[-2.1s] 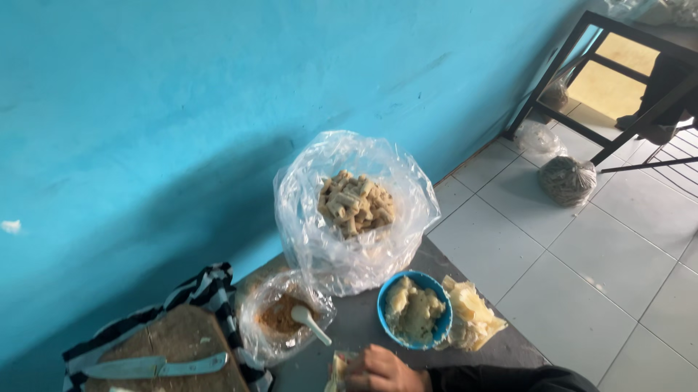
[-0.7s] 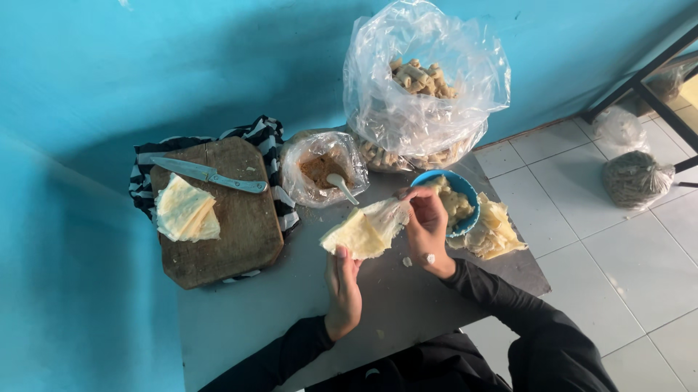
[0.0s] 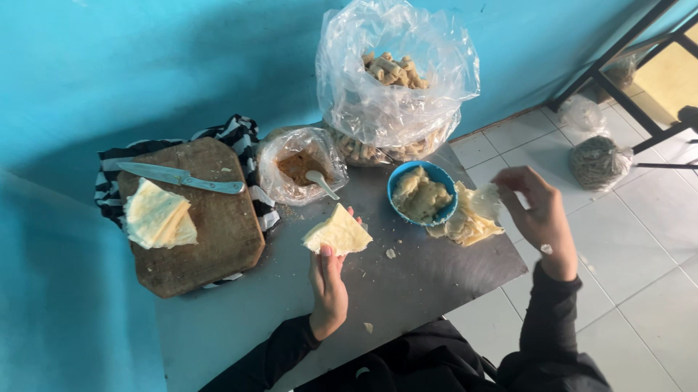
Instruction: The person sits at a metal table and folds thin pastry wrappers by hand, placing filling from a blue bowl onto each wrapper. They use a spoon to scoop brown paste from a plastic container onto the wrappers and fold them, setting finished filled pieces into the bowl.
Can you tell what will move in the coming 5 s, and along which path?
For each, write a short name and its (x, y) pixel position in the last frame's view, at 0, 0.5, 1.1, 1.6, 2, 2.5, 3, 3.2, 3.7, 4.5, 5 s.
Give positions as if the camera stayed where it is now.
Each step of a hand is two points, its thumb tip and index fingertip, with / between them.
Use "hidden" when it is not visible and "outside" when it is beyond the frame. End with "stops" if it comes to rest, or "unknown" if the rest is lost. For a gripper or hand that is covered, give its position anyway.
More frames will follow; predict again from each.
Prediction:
stack of thin pastry wrappers: (337, 233) (340, 235) (353, 230) (356, 227) (363, 230) (355, 222) (357, 224) (342, 218) (310, 199) (319, 199) (314, 205)
torn thin pastry wrapper: (486, 201) (462, 203) hidden hidden hidden hidden hidden hidden hidden hidden hidden
thin triangular pastry wrapper: hidden hidden hidden hidden hidden hidden (375, 185) (400, 157) (349, 229) (360, 240) (360, 240)
left hand: (325, 246)/(337, 215) (328, 246)/(340, 217) (346, 247)/(364, 222) (356, 252)/(364, 230) (359, 245)/(365, 231) (354, 237)/(364, 226) (348, 236)/(356, 224) (332, 233)/(340, 219) (302, 218)/(307, 201) (308, 217)/(314, 203) (303, 223)/(307, 208)
right hand: (500, 191)/(500, 177) (459, 206)/(470, 192) (378, 261)/(379, 244) (380, 249)/(374, 234) (390, 225)/(386, 203) (379, 230)/(374, 211) (399, 177)/(396, 171) (419, 158)/(413, 149) (384, 229)/(369, 215) (382, 251)/(370, 236) (369, 258)/(363, 244)

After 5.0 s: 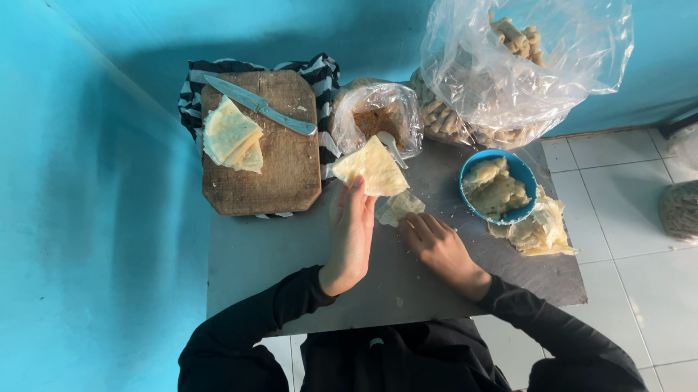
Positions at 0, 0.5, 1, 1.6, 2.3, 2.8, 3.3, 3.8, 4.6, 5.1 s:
stack of thin pastry wrappers: (371, 169) (380, 171) (399, 185) (404, 186) (405, 189) (373, 177) (372, 177) (373, 179) (382, 180) (393, 178)
thin triangular pastry wrapper: hidden hidden hidden hidden (453, 178) (450, 186) (427, 204) (430, 210) (448, 222) (448, 222)
left hand: (356, 182)/(363, 170) (366, 184)/(377, 171) (390, 196)/(400, 197) (399, 199)/(411, 194) (397, 197)/(405, 193) (366, 185)/(372, 185) (367, 184)/(373, 185) (368, 186)/(375, 186) (373, 187)/(378, 192) (381, 189)/(390, 189)
right hand: (405, 233)/(404, 219) (412, 233)/(412, 220) (413, 223)/(412, 200) (424, 210)/(422, 190) (449, 180)/(446, 161) (452, 184)/(447, 166) (430, 231)/(424, 217) (430, 246)/(421, 228) (411, 242)/(406, 222) (414, 239)/(411, 225)

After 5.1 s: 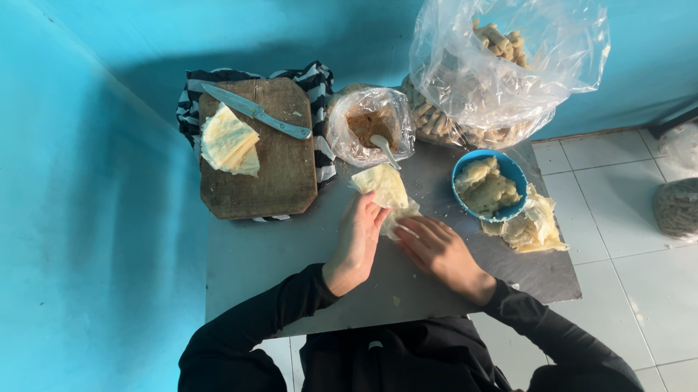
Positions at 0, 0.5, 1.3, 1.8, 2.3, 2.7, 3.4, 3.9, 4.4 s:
stack of thin pastry wrappers: (381, 184) (392, 192) (396, 193) (401, 190) (400, 193) (403, 197) (369, 179) stops
thin triangular pastry wrapper: hidden hidden hidden hidden hidden (437, 178) (430, 198) (406, 217) (414, 227)
left hand: (369, 195)/(378, 195) (385, 202)/(394, 203) (393, 197)/(405, 200) (401, 200)/(415, 200) (395, 200)/(405, 205) (393, 204)/(397, 216) (366, 191)/(372, 192) stops
right hand: (402, 245)/(399, 230) (410, 226)/(406, 210) (419, 207)/(417, 195) (419, 214)/(417, 197) (423, 203)/(423, 193) (456, 179)/(453, 172) (442, 202)/(444, 187) (423, 255)/(413, 234) (425, 260)/(413, 238)

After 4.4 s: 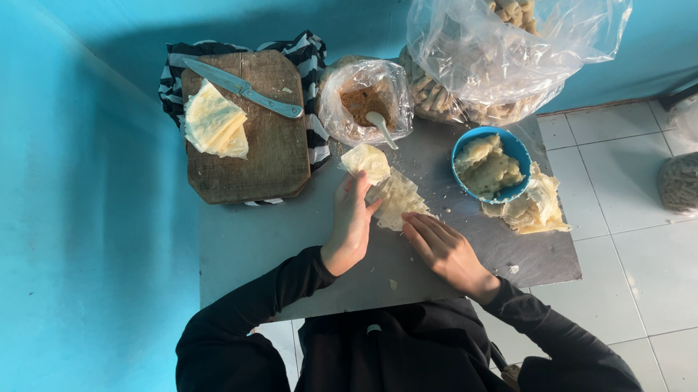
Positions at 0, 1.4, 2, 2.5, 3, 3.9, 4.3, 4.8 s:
stack of thin pastry wrappers: (365, 163) (404, 183) (382, 178) (369, 168) (373, 170) (401, 192) stops
thin triangular pastry wrapper: hidden hidden (441, 166) (402, 216) (403, 222) (412, 234) stops
left hand: (361, 174)/(368, 176) (390, 189)/(410, 192) (369, 182)/(387, 179) (357, 176)/(371, 169) (362, 176)/(379, 166) (389, 202)/(407, 206) (382, 193)/(411, 194) (402, 201)/(418, 206)
right hand: (420, 244)/(408, 222) (429, 206)/(435, 183) (467, 172)/(466, 157) (424, 227)/(422, 215) (422, 245)/(417, 232) (407, 226)/(409, 207) (415, 217)/(416, 204) (416, 213)/(419, 200)

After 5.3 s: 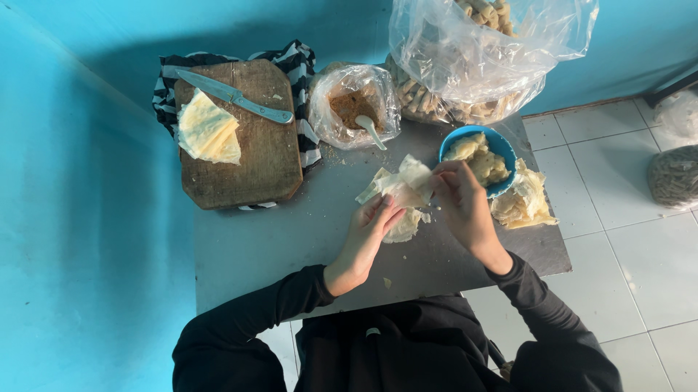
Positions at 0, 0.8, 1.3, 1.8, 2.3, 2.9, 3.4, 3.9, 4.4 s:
stack of thin pastry wrappers: (395, 193) (367, 165) (368, 161) (369, 164) (396, 183) (391, 205) (405, 229) (405, 232) (412, 224)
thin triangular pastry wrapper: (417, 177) (431, 189) (396, 223) (399, 230) (399, 230) (399, 230) hidden hidden hidden
left hand: (388, 197)/(402, 202) (353, 175)/(369, 167) (353, 171)/(370, 169) (353, 175)/(370, 169) (378, 193)/(391, 185) (395, 212)/(394, 203) (397, 241)/(385, 252) (402, 249)/(387, 264) (394, 246)/(395, 233)
right hand: (436, 182)/(435, 173) (452, 191)/(446, 176) (421, 248)/(408, 229) (419, 254)/(407, 235) (423, 210)/(418, 193) (416, 219)/(412, 207) (420, 226)/(414, 213) (416, 232)/(414, 214) (419, 241)/(411, 225)

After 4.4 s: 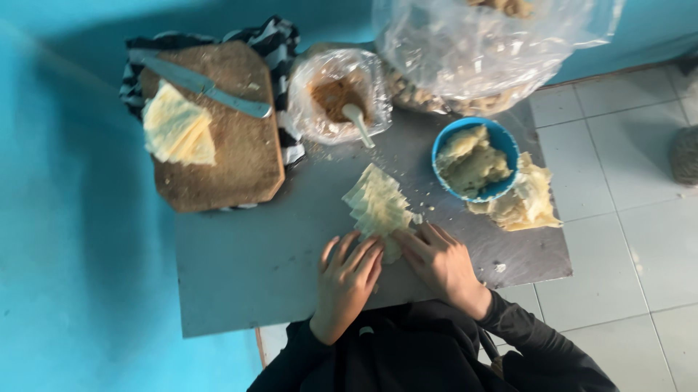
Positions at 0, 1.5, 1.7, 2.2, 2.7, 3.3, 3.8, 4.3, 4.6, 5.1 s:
left hand: (379, 254)/(380, 241) (378, 251)/(379, 239) (379, 250)/(380, 238) (384, 252)/(385, 236) (388, 258)/(387, 234) (384, 279)/(386, 236) (385, 278)/(385, 236) (384, 277)/(386, 236) (384, 274)/(386, 236) (384, 271)/(384, 235)
right hand: (405, 248)/(398, 232) (453, 201)/(459, 177) (452, 199)/(461, 174) (435, 237)/(409, 208) (426, 235)/(392, 213) (445, 227)/(407, 209) (430, 229)/(390, 212) (427, 225)/(398, 201) (422, 222)/(395, 194) (429, 215)/(391, 189)

